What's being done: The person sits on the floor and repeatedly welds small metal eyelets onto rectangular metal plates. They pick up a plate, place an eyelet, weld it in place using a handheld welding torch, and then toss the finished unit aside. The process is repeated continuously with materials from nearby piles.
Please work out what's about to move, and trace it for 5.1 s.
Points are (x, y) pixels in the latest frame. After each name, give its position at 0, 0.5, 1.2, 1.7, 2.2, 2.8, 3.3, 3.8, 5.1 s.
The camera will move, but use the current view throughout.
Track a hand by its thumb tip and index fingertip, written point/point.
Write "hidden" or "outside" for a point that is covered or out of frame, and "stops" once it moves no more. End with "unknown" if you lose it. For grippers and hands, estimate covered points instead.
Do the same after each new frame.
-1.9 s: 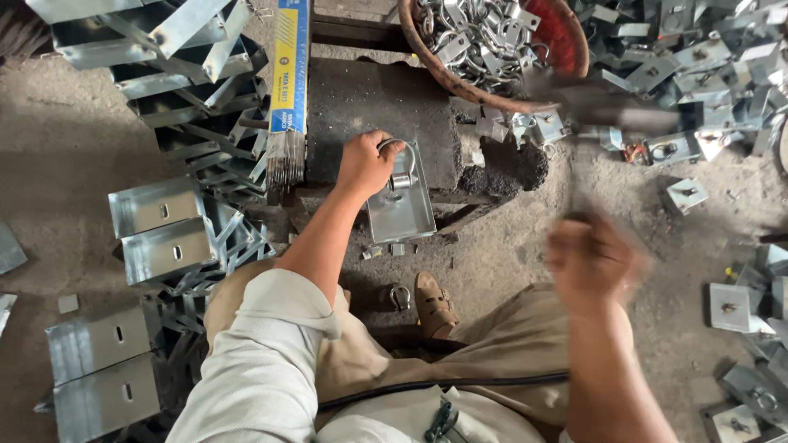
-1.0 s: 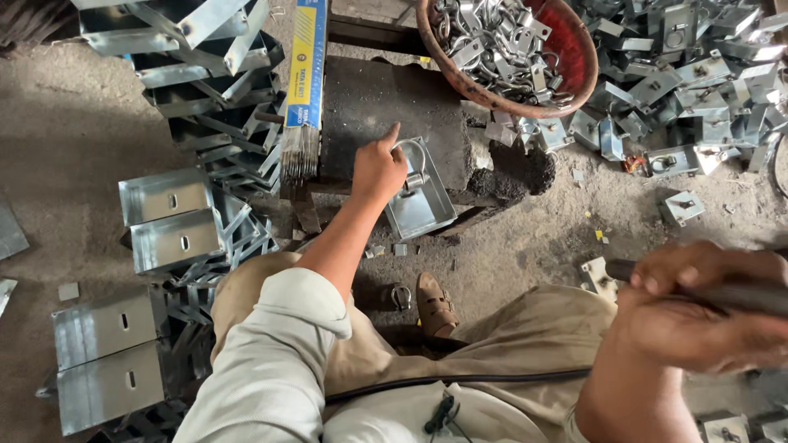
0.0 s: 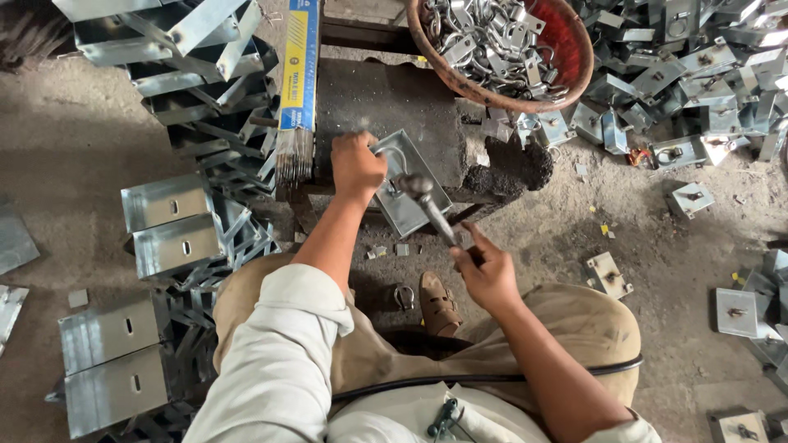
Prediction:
ball-peen hammer: (431, 209) (512, 176) (516, 190) stops
rectangular slotted metal plate: (406, 185) (402, 148) (384, 161) (393, 156) (388, 155) (384, 154) (381, 149) stops
metal ring eyelet with tab: (394, 170) (389, 113) (379, 148) (390, 147) (386, 146) (382, 143) (378, 139) stops
welding torch with black cable: hidden hidden hidden hidden (705, 247) (469, 204) (437, 202) stops
left hand: (380, 149)/(375, 142) (395, 168)/(385, 176) (380, 147)/(379, 138) (387, 141)/(382, 131) (378, 137)/(377, 134) (374, 137)/(372, 132) stops
right hand: (456, 248)/(464, 221) (515, 217)/(533, 186) (560, 239)/(576, 217) (600, 336)/(616, 336) (719, 255)/(707, 242) (449, 217)/(476, 187) (414, 213)/(448, 183) stops

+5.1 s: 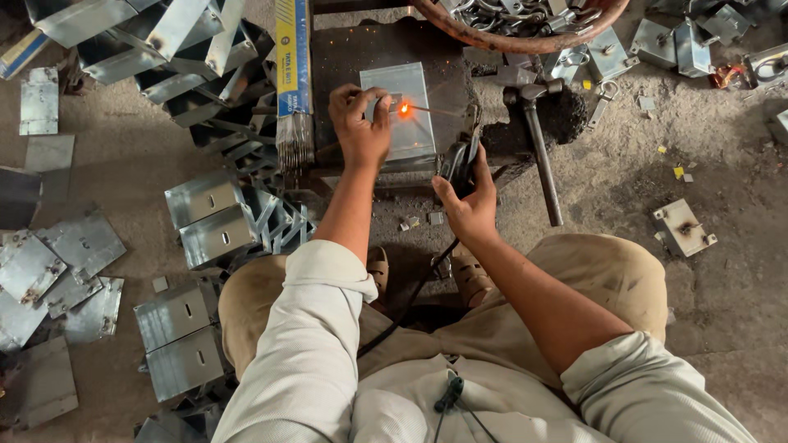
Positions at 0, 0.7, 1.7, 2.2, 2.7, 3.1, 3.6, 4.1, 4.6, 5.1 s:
rectangular slotted metal plate: (398, 113) (397, 113) (392, 116) (392, 116) (375, 109) (393, 109) (403, 136) (410, 124) stops
metal ring eyelet with tab: (394, 105) hidden (387, 107) (387, 107) (380, 101) (391, 93) (402, 128) hidden hidden hidden
welding torch with black cable: (461, 162) (457, 157) (477, 147) (496, 148) (566, 147) (606, 129) (515, 167) (493, 172) stops
left hand: (388, 100)/(384, 95) (387, 99)/(383, 95) (355, 98)/(348, 90) (435, 159)/(361, 136) (322, 156)/(374, 141) (346, 159)/(400, 147) (358, 177)/(347, 106) (358, 175)/(355, 105) (361, 171)/(354, 100) (360, 168)/(353, 106)
right hand: (437, 178)/(475, 141) (434, 177)/(463, 139) (443, 170)/(500, 123) (479, 175)/(526, 122) (551, 151)/(557, 128) (628, 143)/(599, 122) (512, 192)/(527, 153) (484, 198)/(503, 157) (489, 192)/(501, 157) (488, 190)/(498, 158)

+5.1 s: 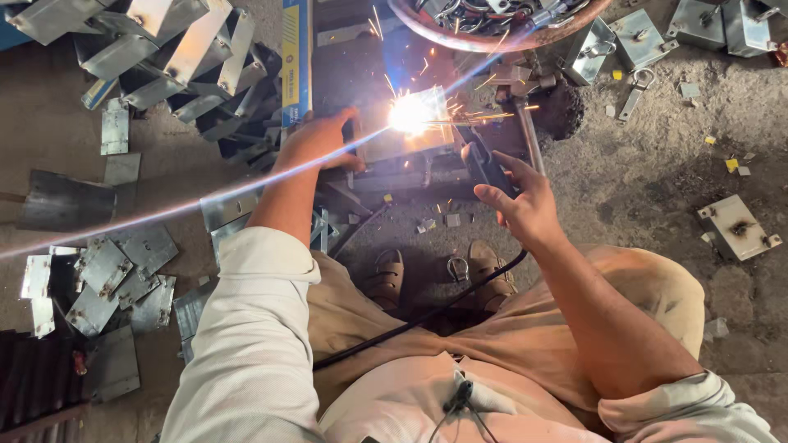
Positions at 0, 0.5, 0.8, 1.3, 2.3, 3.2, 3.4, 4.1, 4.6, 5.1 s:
rectangular slotted metal plate: (404, 124) (403, 122) (404, 128) (404, 128) (404, 128) (404, 128) (404, 128) (404, 128) (421, 124) (442, 159)
metal ring eyelet with tab: hidden hidden (392, 123) (392, 123) (392, 123) (392, 123) (392, 123) (392, 123) (413, 121) (458, 192)
welding torch with black cable: (486, 166) (484, 165) (542, 136) (423, 205) (427, 180) (423, 181) (433, 195) outside (713, 323) (714, 332)
left hand: (358, 172)/(350, 111) (360, 171)/(346, 102) (409, 199)/(396, 140) (491, 293)/(500, 266) (489, 278)/(505, 269) (483, 280)/(495, 268) (476, 285)/(477, 266) (427, 308)/(438, 284) (390, 167)/(377, 95) (419, 186)/(463, 139)
right hand: (477, 190)/(492, 156) (477, 187)/(489, 152) (544, 158)/(538, 118) (421, 261)/(406, 227) (396, 231)/(393, 198) (393, 230)/(390, 197) (408, 221)/(403, 185) outside (706, 339)/(697, 326) (776, 334)/(770, 349)

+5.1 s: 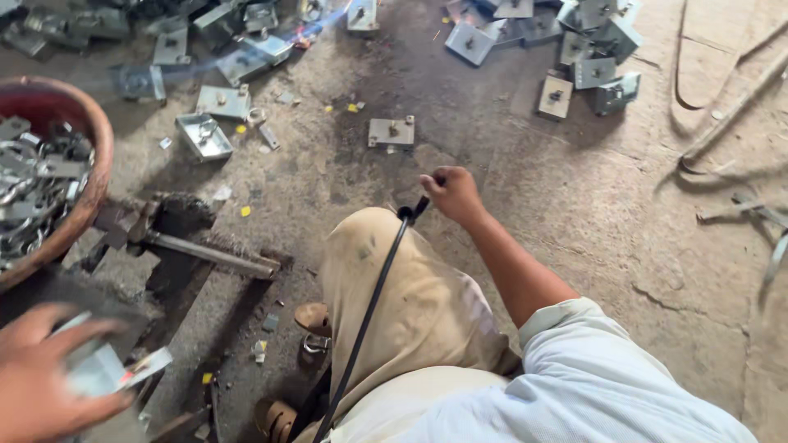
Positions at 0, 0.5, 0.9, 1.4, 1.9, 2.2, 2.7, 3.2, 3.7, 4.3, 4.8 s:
rectangular slotted metal plate: (98, 367) (514, 64) hidden hidden hidden hidden hidden hidden hidden hidden hidden
metal ring eyelet with tab: (145, 367) (514, 64) hidden hidden hidden hidden hidden hidden hidden hidden hidden
welding torch with black cable: (425, 199) (409, 204) hidden hidden hidden hidden (417, 176) stops
rectangular slotted metal plate: outside outside outside outside outside outside (126, 383) (127, 391) stops
metal ring eyelet with tab: hidden hidden hidden hidden hidden hidden hidden hidden hidden (76, 222) (139, 377)
left hand: (132, 391)/(116, 322) (329, 255)/(296, 210) outside outside outside outside (186, 420)/(183, 410) (102, 280)/(75, 273) (73, 174)/(39, 189) (17, 233)/(50, 221) (109, 362)/(105, 362)
right hand: (422, 178)/(433, 185) (386, 208)/(405, 212) (313, 206)/(320, 203) (219, 260)/(218, 252) (205, 268)/(205, 260) (220, 265)/(232, 260) (201, 295)/(202, 289) (205, 339)/(201, 333) (225, 319)/(214, 314) (214, 310)/(212, 304) (205, 333)/(170, 290)

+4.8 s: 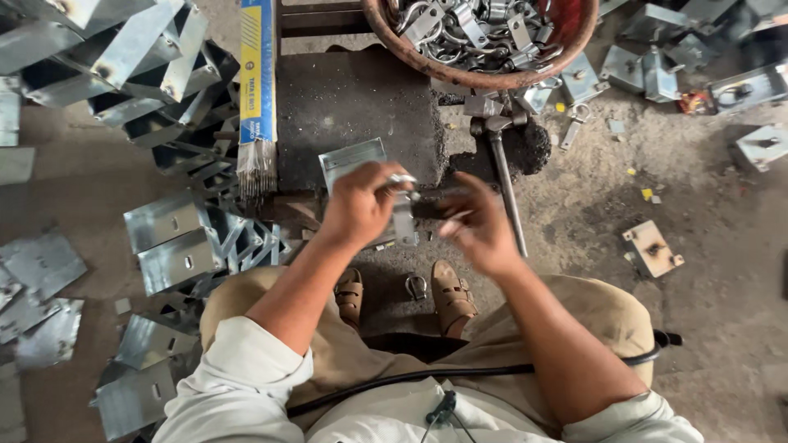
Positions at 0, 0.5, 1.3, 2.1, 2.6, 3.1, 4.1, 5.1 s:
ball-peen hammer: (504, 170) (526, 160) (582, 118) (623, 172) (645, 200) outside (454, 229) (520, 169)
rectangular slotted metal plate: (355, 170) (389, 199) (391, 195) (402, 205) (405, 208) (411, 200) (409, 187) (388, 157)
metal ring eyelet with tab: (401, 203) (380, 167) (387, 169) (396, 161) (399, 174) (401, 171) (401, 171) (387, 153)
left hand: (405, 176)/(403, 172) (381, 139)/(381, 143) (390, 137)/(382, 133) (393, 138)/(392, 131) (399, 146)/(398, 141) (397, 145)/(396, 142) (384, 152)/(381, 140) (390, 175)/(382, 155)
right hand: (441, 225)/(461, 178) (505, 194)/(550, 155) (565, 205)/(558, 202) (579, 266)/(568, 233) (595, 266)/(591, 231) (721, 343)/(737, 298) (477, 259)/(478, 252) (524, 209)/(548, 178)

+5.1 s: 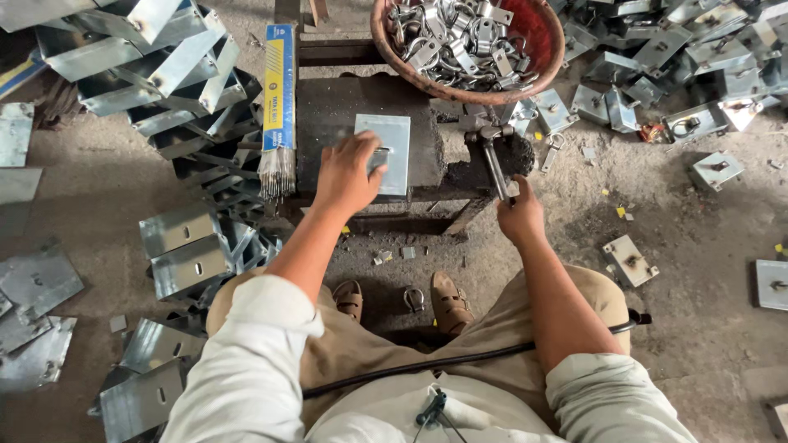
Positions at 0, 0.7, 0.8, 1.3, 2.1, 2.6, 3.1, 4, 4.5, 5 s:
welding torch with black cable: (640, 319) (615, 311) (614, 313) (602, 163) (442, 178) (434, 175) (430, 176) (435, 175) (431, 171) (426, 173)
rectangular slotted metal plate: (382, 155) (379, 145) (378, 146) (378, 143) (374, 144) (373, 140) stops
metal ring eyelet with tab: (380, 151) (377, 133) (380, 135) (377, 132) (371, 132) (371, 129) (370, 129) (369, 128) (365, 126) hidden
left hand: (384, 170)/(376, 153) (378, 132)/(373, 123) (379, 130)/(371, 121) (370, 125)/(368, 116) (369, 127)/(365, 121) (365, 125)/(363, 121) (361, 126)/(359, 119) (365, 125)/(360, 121) (359, 125)/(356, 121) (357, 124)/(352, 120)
right hand: (500, 203)/(518, 175) (602, 285)/(592, 286) (603, 284)/(615, 284) (639, 165)/(601, 154) (417, 215)/(447, 171) (411, 212)/(440, 168) (405, 216)/(435, 168) (414, 212)/(443, 169) (406, 211)/(434, 169) (408, 208)/(435, 167)

